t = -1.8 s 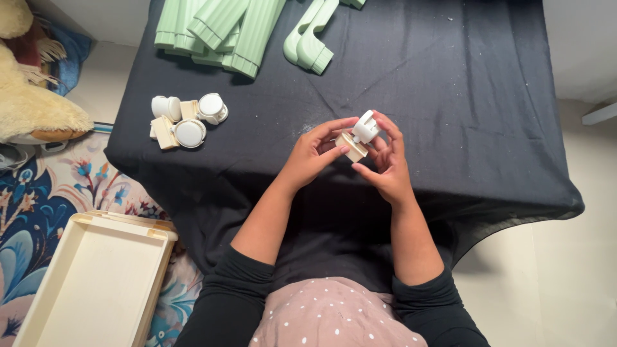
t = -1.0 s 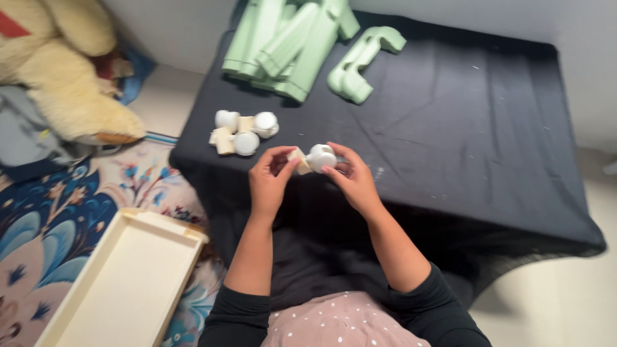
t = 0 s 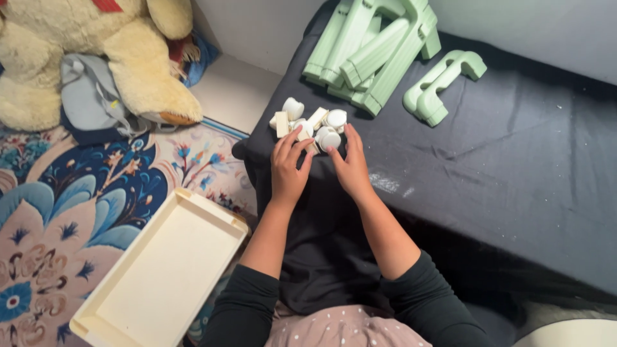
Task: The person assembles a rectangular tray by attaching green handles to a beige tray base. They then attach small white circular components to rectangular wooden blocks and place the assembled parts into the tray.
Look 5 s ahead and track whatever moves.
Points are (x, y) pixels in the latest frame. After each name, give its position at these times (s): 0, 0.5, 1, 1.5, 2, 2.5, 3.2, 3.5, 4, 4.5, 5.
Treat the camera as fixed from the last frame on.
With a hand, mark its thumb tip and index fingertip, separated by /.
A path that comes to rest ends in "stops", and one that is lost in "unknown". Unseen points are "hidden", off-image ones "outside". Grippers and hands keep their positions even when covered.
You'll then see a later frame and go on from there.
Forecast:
white caster wheel with beige block: (322, 142) (364, 104) stops
beige rectangular tray: (161, 272) (161, 272) (161, 272) (171, 277) (165, 276) (223, 208) (478, 170) (479, 167) (485, 168) (505, 161) (555, 135)
left hand: (311, 155)/(311, 140) (200, 243)/(193, 234) (152, 334)/(124, 327) (145, 345)/(115, 333) (136, 344)/(108, 336) (136, 268)/(108, 246) (366, 147)/(378, 121) (378, 142)/(388, 118) (382, 205)/(400, 177) (404, 162)/(432, 164) (434, 115)/(448, 65)
right hand: (329, 148)/(345, 124) (260, 198)/(247, 180) (220, 233)/(188, 224) (230, 230)/(213, 225) (235, 216)/(214, 210) (336, 184)/(326, 163) (577, 237)/(585, 214) (578, 230)/(580, 210) (509, 254)/(557, 243) (588, 236)/(587, 231) outside

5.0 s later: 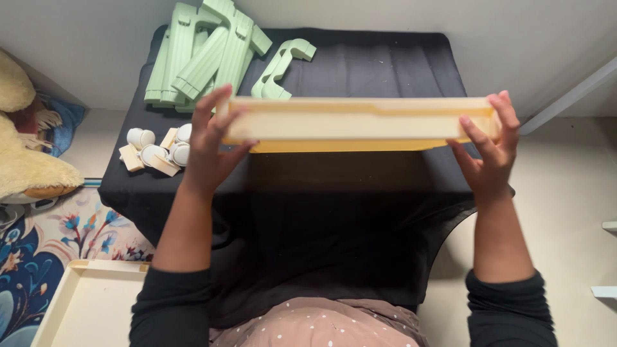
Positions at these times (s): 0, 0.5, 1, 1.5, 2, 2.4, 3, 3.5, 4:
beige rectangular tray: (357, 125) (354, 114) (350, 109) (360, 116) (372, 131) (393, 135) (367, 114) (360, 125) (360, 125)
left hand: (261, 144)/(237, 107) (266, 143)/(242, 117) (272, 146)/(248, 119) (312, 158)/(286, 138) (329, 188)/(290, 160) (337, 164)/(328, 136) (343, 186)/(338, 171) (356, 288)/(361, 292) (390, 336)/(400, 335)
right hand: (446, 137)/(461, 119) (395, 157)/(447, 129) (401, 136)/(439, 107) (333, 199)/(335, 168) (354, 215)/(359, 190) (396, 222)/(401, 199) (423, 193)/(427, 164) (366, 190)/(370, 169) (248, 219)/(234, 202)

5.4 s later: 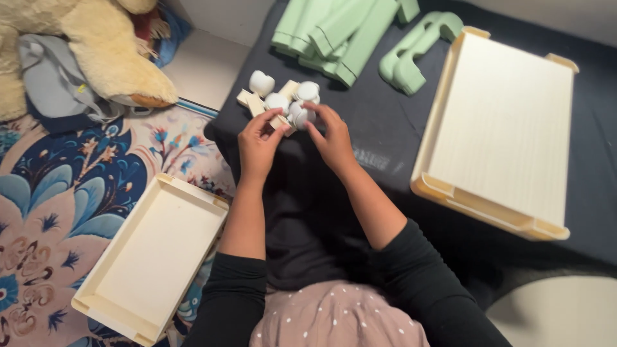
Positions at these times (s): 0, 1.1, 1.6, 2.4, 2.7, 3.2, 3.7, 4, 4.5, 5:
white caster wheel with beige block: (293, 119) (462, 138) (454, 143) (456, 146) (456, 146) (452, 148) (456, 153) (456, 153) (507, 97) (540, 64)
beige rectangular tray: (501, 130) (501, 130) (501, 130) (501, 130) (501, 130) (501, 130) (501, 130) (501, 130) (554, 104) (578, 106)
left hand: (289, 127)/(282, 109) (440, 155)/(442, 139) (420, 149)/(434, 141) (424, 148)/(437, 143) (423, 150)/(436, 143) (414, 148)/(434, 145) (412, 181)/(426, 140) (424, 176)/(436, 140) (456, 159)/(463, 100) (477, 162)/(520, 78)
right hand: (306, 125)/(306, 103) (460, 153)/(486, 122) (456, 160)/(473, 131) (458, 161)/(475, 134) (455, 162)/(475, 136) (451, 163)/(471, 141) (443, 192)/(495, 168) (442, 184)/(472, 165) (482, 167)/(525, 139) (501, 148)/(555, 99)

